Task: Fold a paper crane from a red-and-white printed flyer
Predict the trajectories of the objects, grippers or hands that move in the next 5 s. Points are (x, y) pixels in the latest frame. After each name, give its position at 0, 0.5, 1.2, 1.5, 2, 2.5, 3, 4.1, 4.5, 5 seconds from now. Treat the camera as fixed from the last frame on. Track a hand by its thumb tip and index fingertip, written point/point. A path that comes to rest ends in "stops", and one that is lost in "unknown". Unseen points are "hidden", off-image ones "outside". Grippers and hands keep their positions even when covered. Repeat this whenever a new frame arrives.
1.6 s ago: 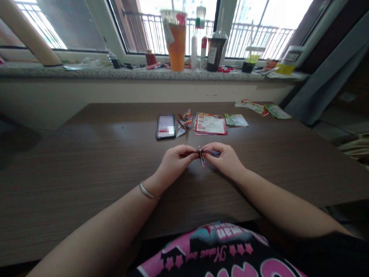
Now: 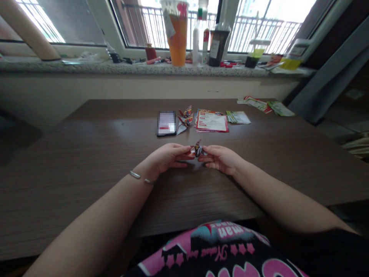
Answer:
folded paper crane: (198, 150) (199, 145) (200, 144) (199, 142) (200, 142) (200, 142) (200, 140) (201, 140) (201, 143) (201, 146)
left hand: (193, 148)/(193, 152) (193, 143)/(195, 146) (192, 144)/(195, 143) (192, 142)/(195, 142) (191, 142)/(195, 142) (195, 140)/(198, 142) (188, 138)/(196, 139) (188, 140)/(195, 141) (192, 141)/(195, 142) (193, 141)/(193, 145)
right hand: (201, 148)/(199, 150) (204, 143)/(200, 145) (205, 143)/(202, 142) (205, 142)/(202, 141) (205, 143)/(202, 140) (205, 142)/(201, 142) (208, 141)/(203, 141) (209, 140)/(205, 141) (207, 139)/(206, 141) (205, 142)/(207, 145)

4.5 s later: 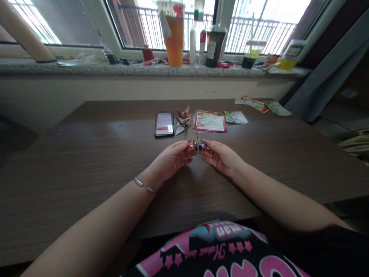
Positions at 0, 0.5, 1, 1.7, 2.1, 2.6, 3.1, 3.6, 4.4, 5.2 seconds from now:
folded paper crane: (198, 145) (198, 148) (199, 148) (198, 144) (195, 142) (196, 152) (200, 147) (194, 138) (184, 123) (184, 121)
left hand: (190, 143)/(193, 144) (191, 144)/(190, 147) (193, 145)/(192, 147) (195, 151)/(191, 146) (183, 142)/(183, 144) (188, 148)/(187, 149) (185, 153)/(181, 142) (184, 153)/(179, 143) stops
right hand: (204, 141)/(203, 143) (203, 144)/(204, 147) (203, 144)/(206, 148) (204, 142)/(202, 143) (199, 150)/(200, 145) (202, 149)/(201, 147) (207, 145)/(208, 146) (200, 136)/(203, 138) (189, 122)/(190, 122) (193, 127)/(194, 117)

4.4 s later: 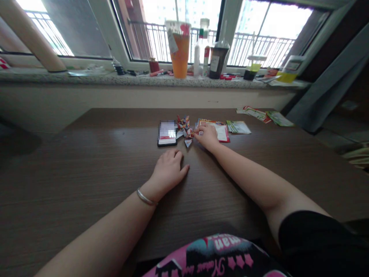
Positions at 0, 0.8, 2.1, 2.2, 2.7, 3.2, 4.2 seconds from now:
red-and-white printed flyer: (216, 131) (216, 131) (212, 132) (212, 132) (213, 132) (213, 129) (206, 158)
left hand: (188, 165)/(183, 159) (188, 165)/(183, 158) (188, 167)/(183, 159) (188, 167)/(183, 159) (188, 167)/(183, 159) (188, 168)/(183, 160) (196, 177)/(198, 165)
right hand: (193, 134)/(194, 134) (198, 138)/(199, 129) (213, 141)/(213, 141) (214, 142)/(213, 141) (216, 140)/(215, 140) (223, 136)/(221, 137) (211, 178)/(205, 176)

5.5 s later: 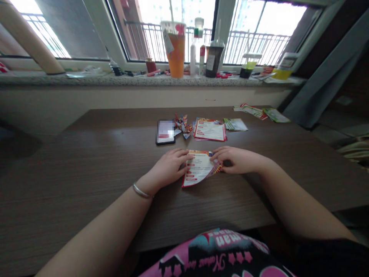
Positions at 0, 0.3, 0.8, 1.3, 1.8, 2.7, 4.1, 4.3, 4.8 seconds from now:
red-and-white printed flyer: (199, 166) (199, 168) (197, 167) (197, 167) (197, 166) (198, 166) (195, 159) stops
left hand: (189, 167)/(194, 158) (189, 166)/(195, 160) (190, 159)/(191, 149) (192, 167)/(194, 154) (192, 166)/(194, 157) (195, 173)/(196, 158) (192, 169)/(202, 160) (193, 169)/(201, 161) (193, 170)/(196, 160)

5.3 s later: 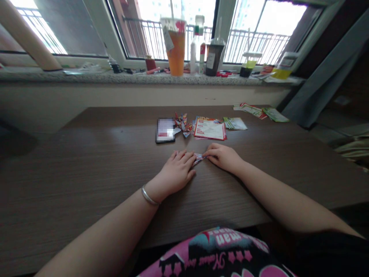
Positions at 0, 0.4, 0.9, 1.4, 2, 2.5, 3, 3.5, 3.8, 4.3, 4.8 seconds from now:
red-and-white printed flyer: (197, 158) (196, 156) (187, 151) (186, 150) (181, 152) (182, 151) (194, 157) stops
left hand: (195, 171)/(198, 157) (191, 169)/(201, 159) (195, 171)/(203, 160) (197, 173)/(203, 159) (199, 172)/(201, 160) (199, 172)/(205, 160) (201, 178)/(211, 178) (201, 168)/(199, 160) (199, 165)/(194, 151) (197, 162)/(195, 152) (196, 164)/(193, 152)
right hand: (208, 157)/(203, 157) (208, 156)/(205, 157) (211, 161)/(210, 162) (208, 160)/(204, 161) (210, 158)/(207, 160) (210, 158)/(208, 157) (205, 156)/(200, 150) (200, 157)/(198, 149) (200, 157)/(198, 152) (199, 158)/(197, 153) (203, 166)/(200, 158)

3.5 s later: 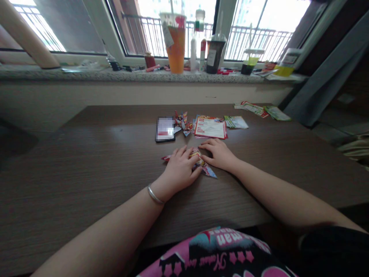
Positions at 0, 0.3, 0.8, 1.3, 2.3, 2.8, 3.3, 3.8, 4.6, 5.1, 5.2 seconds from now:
red-and-white printed flyer: (197, 159) (196, 160) (197, 161) (196, 158) (192, 156) (192, 157) (192, 157) (194, 153) (191, 150) stops
left hand: (202, 168)/(200, 159) (200, 165)/(194, 150) (198, 162)/(196, 151) (197, 163)/(194, 151) (193, 160)/(190, 150) (193, 161)/(189, 149) (193, 161)/(189, 149) (193, 160)/(197, 157) (192, 166)/(194, 165) (201, 173)/(203, 158) (201, 173)/(204, 159)
right hand: (201, 157)/(199, 148) (201, 157)/(199, 151) (200, 157)/(198, 152) (204, 166)/(200, 157) (204, 164)/(197, 166) (212, 163)/(209, 166) (215, 159)/(212, 163) (206, 165)/(202, 166) (206, 162)/(205, 163) stops

